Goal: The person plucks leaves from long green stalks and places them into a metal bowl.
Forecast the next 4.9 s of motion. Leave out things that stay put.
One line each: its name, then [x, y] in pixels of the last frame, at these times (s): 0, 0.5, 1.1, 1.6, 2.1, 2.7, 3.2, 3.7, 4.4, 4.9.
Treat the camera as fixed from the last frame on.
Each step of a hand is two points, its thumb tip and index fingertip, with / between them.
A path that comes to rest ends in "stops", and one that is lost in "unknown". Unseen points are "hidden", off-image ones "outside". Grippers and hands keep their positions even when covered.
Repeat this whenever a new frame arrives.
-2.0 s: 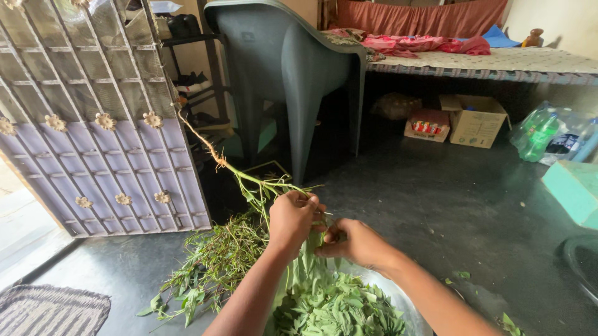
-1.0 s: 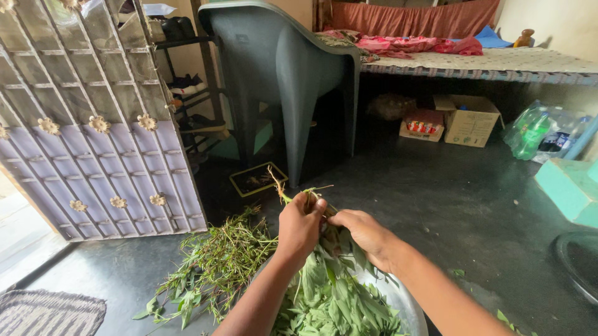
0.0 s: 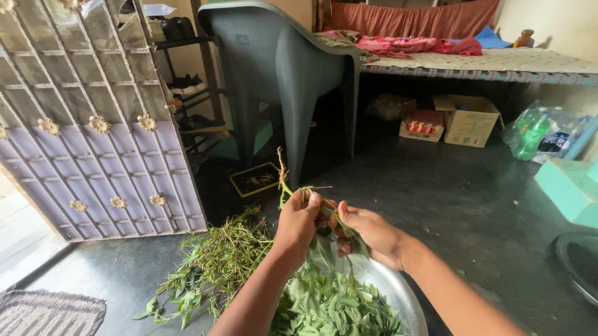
leafy green stalk with root: [306, 198] [293, 186] [304, 200] [304, 199] [304, 201] [313, 205] [311, 220] [312, 215] [315, 216] [293, 211]
left hand: [318, 189]/[324, 198] [318, 198]/[317, 198] [316, 190]/[320, 200] [315, 192]/[319, 201] [312, 189]/[323, 194] [313, 198]/[320, 205] [315, 201]/[332, 207] [318, 201]/[330, 209] [324, 204]/[339, 208] [314, 194]/[328, 201]
right hand: [338, 207]/[325, 222] [327, 234]/[330, 244] [341, 204]/[344, 213] [328, 223]/[325, 227] [323, 224]/[321, 231] [330, 260]/[332, 267] [324, 217]/[318, 235] [329, 223]/[322, 226] [332, 224]/[326, 230] [328, 250]/[336, 244]

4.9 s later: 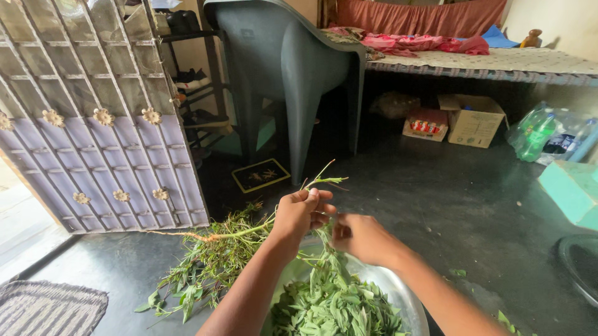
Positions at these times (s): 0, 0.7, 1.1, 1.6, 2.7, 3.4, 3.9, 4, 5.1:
leafy green stalk with root: [294, 207] [312, 236] [311, 211] [300, 210] [295, 205] [305, 209] [310, 204] [311, 204] [311, 209]
left hand: [316, 191]/[330, 197] [322, 240]/[321, 270] [323, 228]/[323, 232] [326, 223]/[326, 232] [295, 219]/[303, 221] [331, 226]/[324, 224] [322, 212]/[312, 213] [319, 211]/[311, 212] [310, 217]/[303, 218]
right hand: [329, 246]/[337, 240] [332, 247]/[331, 254] [324, 237]/[315, 247] [328, 234]/[322, 245] [336, 247]/[346, 258] [329, 236]/[323, 239] [329, 231]/[325, 241] [328, 232]/[325, 242] [332, 245]/[321, 246]

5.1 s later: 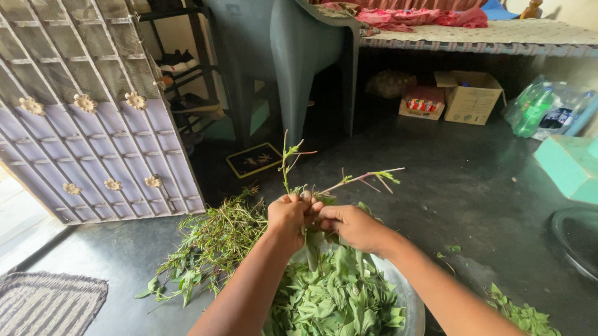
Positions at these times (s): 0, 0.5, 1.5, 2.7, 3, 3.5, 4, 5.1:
leafy green stalk with root: [306, 191] [294, 188] [306, 194] [310, 186] [312, 196] [305, 190] [319, 187] [323, 172]
left hand: [306, 199]/[299, 201] [313, 192]/[305, 192] [308, 204]/[307, 198] [308, 198]/[318, 192] [310, 190]/[316, 203] [320, 210]/[305, 204] [324, 210]/[312, 202] [323, 200]/[322, 198]
right hand: [328, 227]/[317, 228] [317, 221]/[314, 225] [331, 238]/[313, 240] [333, 205]/[327, 203] [329, 210]/[330, 213] [331, 212]/[330, 212] [330, 216]/[332, 214] [331, 217]/[335, 224]

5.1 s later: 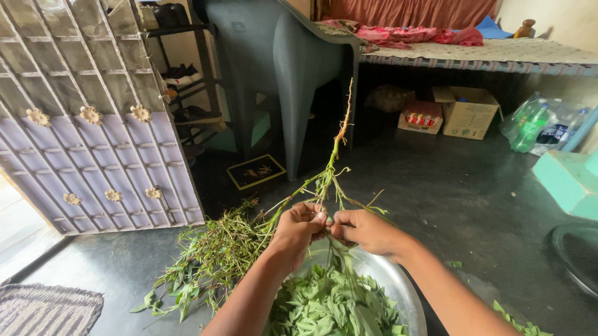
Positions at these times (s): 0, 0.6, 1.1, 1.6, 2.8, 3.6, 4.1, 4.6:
leafy green stalk with root: [325, 185] [310, 185] [309, 196] [318, 206] [301, 210] [304, 208] [306, 205] [299, 208]
left hand: [325, 213]/[324, 211] [321, 211]/[318, 209] [322, 212]/[320, 213] [330, 220]/[326, 229] [317, 224]/[310, 219] [320, 229]/[315, 214] [311, 235]/[310, 211] [318, 227]/[304, 208]
right hand: [332, 230]/[336, 238] [328, 226]/[330, 239] [328, 237]/[322, 239] [328, 240]/[325, 239] [316, 253]/[322, 245] [323, 236]/[326, 240] stops

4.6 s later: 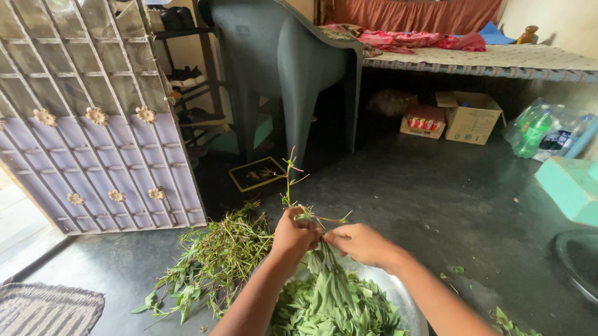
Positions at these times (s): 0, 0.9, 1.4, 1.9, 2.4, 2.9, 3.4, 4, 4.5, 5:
leafy green stalk with root: [301, 211] [303, 214] [297, 215] [297, 216] [288, 217] [292, 223] [296, 218] [294, 214] [292, 213] [285, 210]
left hand: [319, 230]/[305, 211] [320, 227]/[307, 222] [317, 227]/[300, 219] [321, 232]/[302, 221] [307, 226]/[290, 218] [313, 231]/[315, 231] [301, 236]/[305, 225] [313, 224]/[299, 215] [322, 217]/[324, 221] [317, 218]/[317, 224]
right hand: [326, 238]/[330, 247] [324, 242]/[316, 248] [332, 237]/[329, 242] [325, 245]/[333, 237] [319, 276]/[320, 277] [317, 252]/[312, 257] [320, 278]/[317, 286] [331, 242]/[344, 243] [331, 233]/[330, 241] [327, 244]/[323, 251]

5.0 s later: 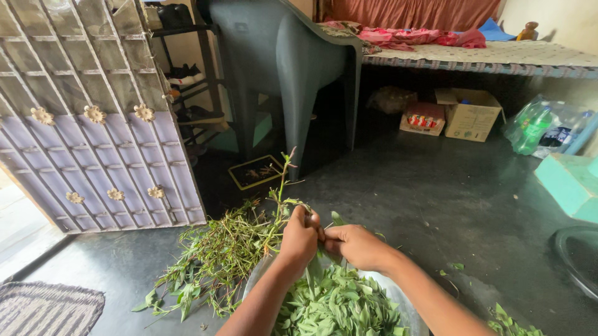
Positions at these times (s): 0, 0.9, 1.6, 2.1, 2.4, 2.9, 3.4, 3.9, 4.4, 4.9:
leafy green stalk with root: [285, 207] [289, 213] [295, 211] [310, 214] [288, 211] [298, 208] [299, 207] [320, 215] [299, 203] [305, 204]
left hand: [316, 216]/[317, 221] [315, 214]/[322, 220] [317, 212]/[318, 216] [328, 228]/[333, 238] [308, 210]/[316, 212] [319, 209]/[324, 212] [315, 211]/[325, 211] [312, 202]/[331, 224] [311, 207]/[314, 216] [319, 210]/[321, 217]
right hand: [327, 241]/[323, 248] [339, 220]/[338, 222] [328, 227]/[331, 238] [345, 255]/[340, 263] [328, 259]/[340, 257] [326, 244]/[320, 252] [342, 249]/[354, 256] [345, 221]/[344, 225] [326, 222]/[322, 240] [325, 235]/[320, 245]

